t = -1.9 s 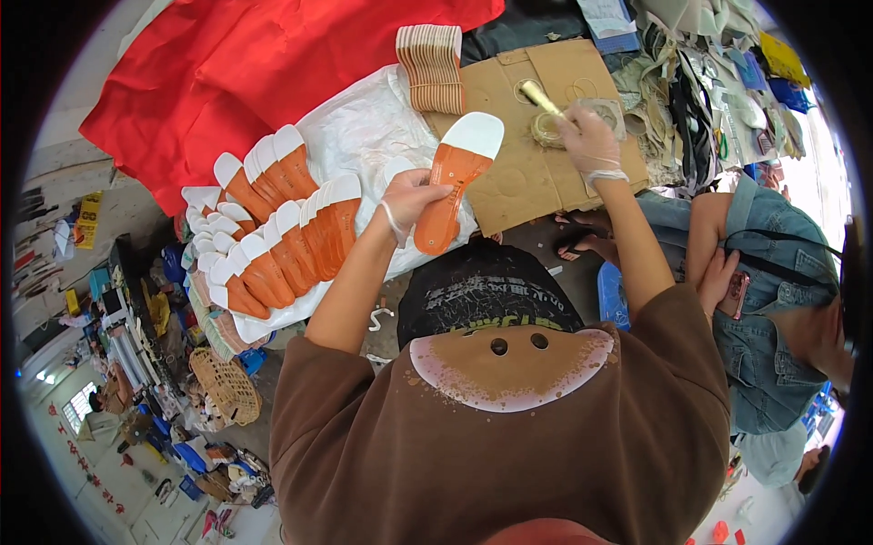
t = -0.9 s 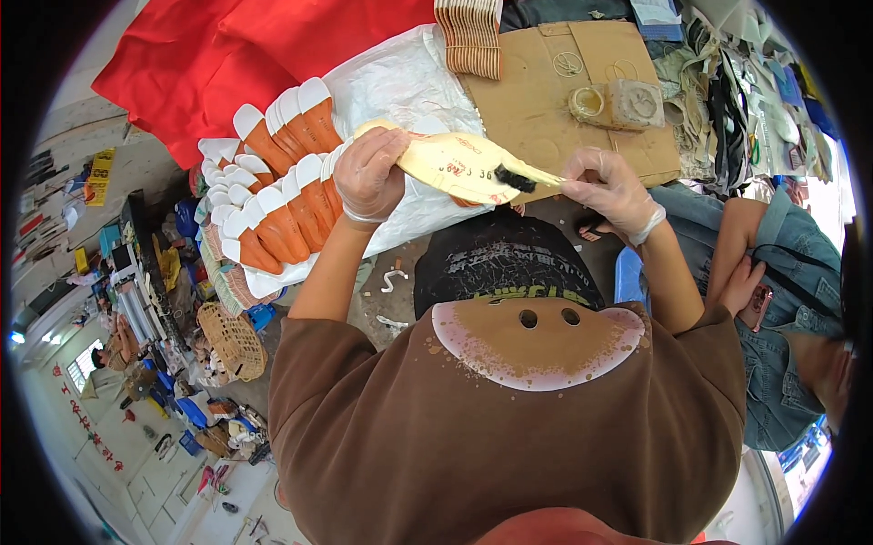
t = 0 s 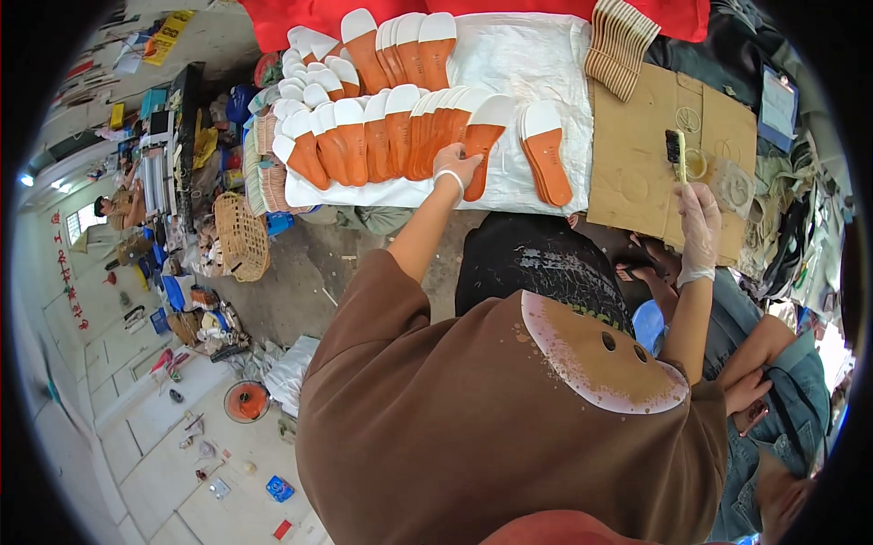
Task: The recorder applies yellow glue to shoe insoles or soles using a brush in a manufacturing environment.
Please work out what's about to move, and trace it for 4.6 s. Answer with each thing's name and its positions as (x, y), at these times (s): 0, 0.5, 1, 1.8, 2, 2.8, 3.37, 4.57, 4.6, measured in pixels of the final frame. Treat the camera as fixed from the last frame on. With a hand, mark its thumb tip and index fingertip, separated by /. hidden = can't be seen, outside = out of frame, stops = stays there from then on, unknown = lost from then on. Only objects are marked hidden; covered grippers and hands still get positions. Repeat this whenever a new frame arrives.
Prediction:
glue brush with pale handle: (681, 163) (692, 178) (690, 170) (681, 183) (673, 186) (665, 166) (675, 223) (674, 169) (667, 171)
orange and white insole: (544, 150) (544, 150) (544, 150) (550, 157) (550, 158) (601, 189) (607, 144) (662, 155) (658, 150)
left hand: (481, 157)/(470, 153) (469, 140)/(449, 128) (555, 134)/(541, 107) (549, 130)/(534, 103) (543, 126)/(535, 102) (618, 95)/(620, 96) (563, 46)/(572, 50) (604, 179)/(595, 154) (604, 176)/(594, 152)
right hand: (683, 190)/(676, 193) (692, 191)/(691, 201) (685, 182)/(694, 188) (683, 194)/(669, 191) (685, 198)/(671, 196) (673, 185)/(685, 176) (680, 246)/(683, 241) (670, 196)/(676, 199) (665, 199)/(671, 201)

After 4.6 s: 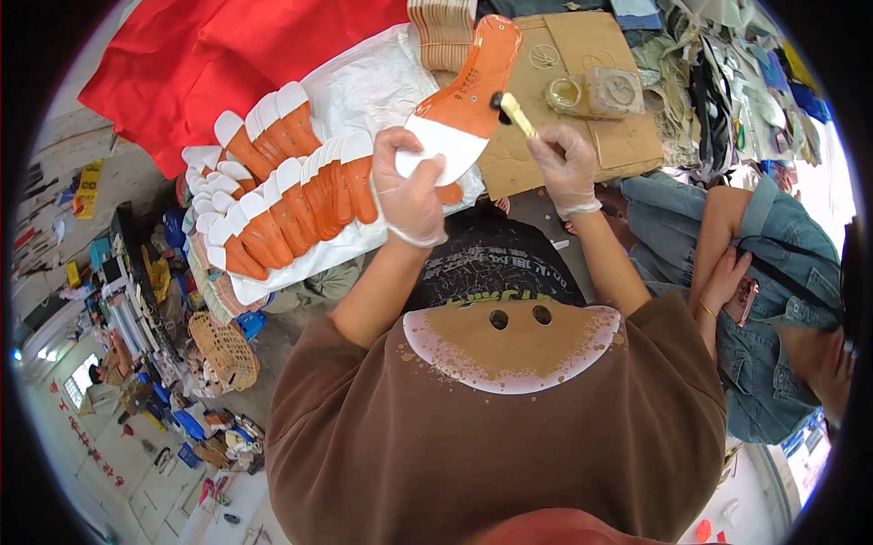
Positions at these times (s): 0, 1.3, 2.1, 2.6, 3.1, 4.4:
glue brush with pale handle: (518, 116) (510, 95) (548, 109) (500, 171) (485, 103) (531, 87)
orange and white insole: (465, 106) (466, 162) (455, 111) (447, 115) (461, 123) (463, 156)
left hand: (436, 159)/(412, 146) (442, 79)/(457, 85) (412, 120)/(413, 105) (433, 144)/(430, 139) (464, 124)/(440, 102) (465, 163)/(467, 161)
right hand: (530, 142)/(538, 141) (526, 111)/(531, 108) (558, 129)/(563, 135) (515, 178)/(521, 170) (477, 144)/(492, 114) (537, 110)/(551, 106)

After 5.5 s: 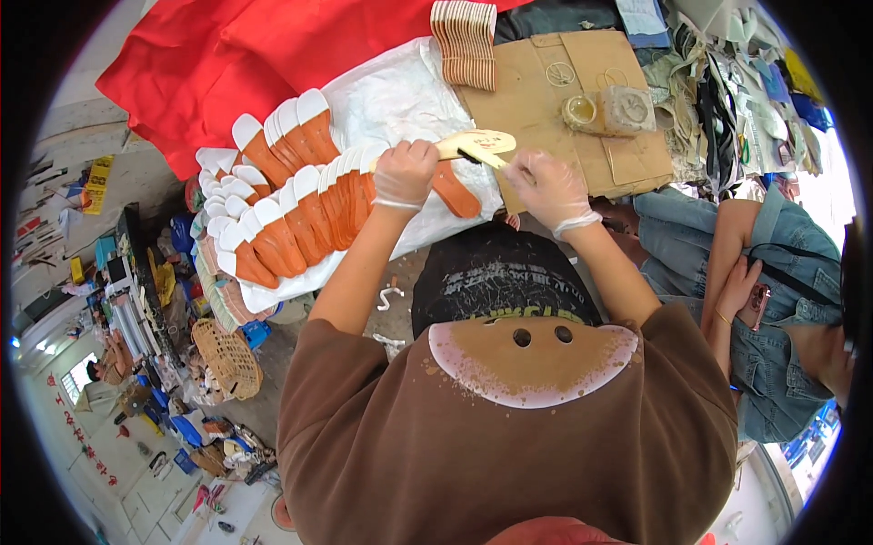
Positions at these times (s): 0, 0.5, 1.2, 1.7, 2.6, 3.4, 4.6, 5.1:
glue brush with pale handle: (488, 158) (527, 188) (551, 184) (530, 167) (536, 135) (582, 123) (581, 146) (550, 126)
orange and white insole: (450, 147) (435, 175) (445, 184) (458, 193) (382, 184) (379, 190) stops
orange and white insole: (449, 185) (449, 185) (449, 185) (449, 185) (449, 185) (449, 185) (497, 151) (545, 166)
left hand: (428, 160)/(427, 157) (391, 173)/(402, 157) (395, 175)/(402, 157) (414, 170)/(418, 155) (389, 194)/(372, 199) (436, 155)/(407, 146) (441, 152)/(436, 143) (472, 85)/(479, 89)
right hand: (511, 170)/(523, 172) (555, 197)/(561, 204) (581, 179)/(578, 193) (559, 172)/(557, 172) (550, 145)/(555, 150) (586, 135)/(592, 142) (596, 149)/(586, 158) (566, 139)/(570, 131)

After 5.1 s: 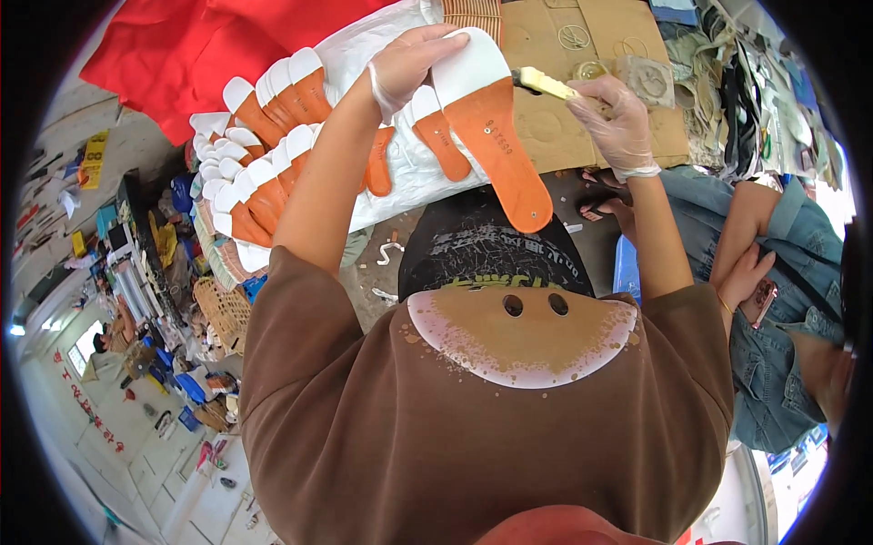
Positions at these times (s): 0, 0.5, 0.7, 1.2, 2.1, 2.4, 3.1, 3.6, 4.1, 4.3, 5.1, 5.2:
glue brush with pale handle: (551, 86) (527, 139) (561, 150) (557, 79) (550, 74) (543, 80) (578, 104) (511, 158) (537, 86) (554, 54) (567, 49) (543, 76)
orange and white insole: (488, 129) (441, 130) (415, 105) (471, 65) (501, 99) (486, 127) (452, 89) (478, 145) (500, 161) (516, 120) (500, 115) (492, 120)
left hand: (463, 38)/(473, 43) (429, 28)/(449, 35) (357, 28)/(383, 24) (453, 122)/(432, 95) (469, 42)/(472, 34) (463, 47)/(480, 45) (398, 79)/(408, 53) (460, 123)/(441, 116) (472, 105)/(481, 99) (481, 98)/(480, 78) (498, 127)/(500, 127) (491, 128)/(493, 127)
right hand: (569, 101)/(574, 92) (551, 143)/(551, 133) (580, 152)/(579, 146) (566, 106)/(573, 105) (567, 98)/(563, 105) (559, 95)/(563, 94) (593, 119)/(596, 122) (534, 164)/(542, 159) (514, 143)/(535, 115) (531, 92)/(553, 86) (567, 72)/(584, 69) (567, 82)/(586, 80)

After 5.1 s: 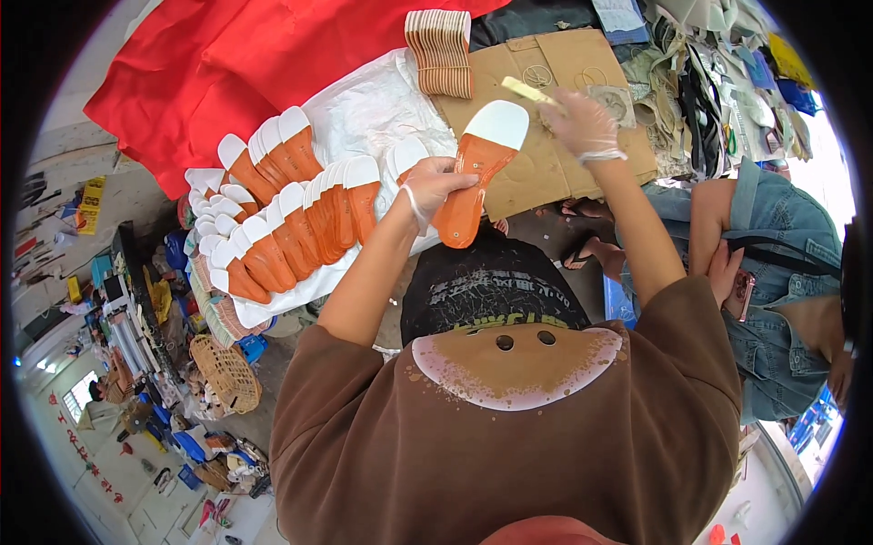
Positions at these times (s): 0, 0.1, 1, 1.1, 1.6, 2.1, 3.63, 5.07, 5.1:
glue brush with pale handle: (533, 94) (514, 123) (508, 127) (536, 98) (447, 158) (496, 186) (569, 134) (518, 146) (516, 144)
orange and white insole: (479, 168) (472, 172) (453, 187) (449, 181) (402, 156) (386, 205) (365, 190) (375, 219) (375, 219)
orange and white insole: (408, 161) (408, 161) (408, 161) (408, 161) (408, 161) (408, 161) (408, 161) (456, 176) (457, 181)
left hand: (477, 176)/(479, 175) (472, 178)/(473, 176) (450, 191)/(454, 189) (446, 188)/(446, 188) (397, 168)/(399, 161) (368, 191)/(374, 182) (396, 191)/(376, 177) (428, 111)/(434, 108) (431, 110)/(438, 107)
right hand: (535, 117)/(550, 111) (536, 126)/(553, 122) (525, 143)/(541, 136) (543, 116)/(556, 114) (471, 169)/(487, 167) (519, 198)/(527, 199) (575, 146)/(585, 152) (532, 155)/(537, 148) (531, 153)/(537, 145)

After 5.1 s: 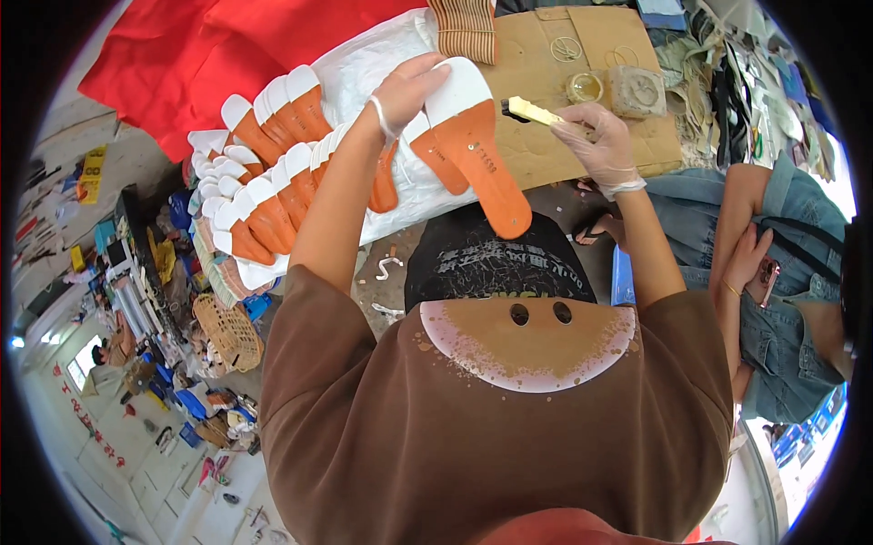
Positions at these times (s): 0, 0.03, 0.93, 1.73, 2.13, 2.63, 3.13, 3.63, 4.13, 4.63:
glue brush with pale handle: (540, 116) (539, 114) (593, 108) (572, 107) (540, 112) (528, 128) (565, 111) (510, 167) (509, 90) (560, 33)
orange and white insole: (472, 143) (471, 150) (461, 106) (475, 74) (494, 157) (436, 235) (438, 118) (476, 104) (474, 130) (489, 137)
left hand: (445, 72)/(451, 69) (448, 71)/(455, 68) (383, 85)/(383, 56) (476, 113)/(477, 94) (465, 64)/(469, 67) (430, 64)/(457, 72) (401, 98)/(407, 75) (463, 136)/(451, 134) (468, 126)/(473, 113) (494, 146)/(481, 129)
right hand: (555, 127)/(561, 120) (555, 125)/(562, 117) (607, 131)/(610, 134) (585, 123)/(574, 131) (554, 132)/(550, 134) (549, 137)/(551, 129) (578, 132)/(585, 135) (532, 169)/(542, 157) (492, 143)/(520, 97) (536, 73)/(555, 50)

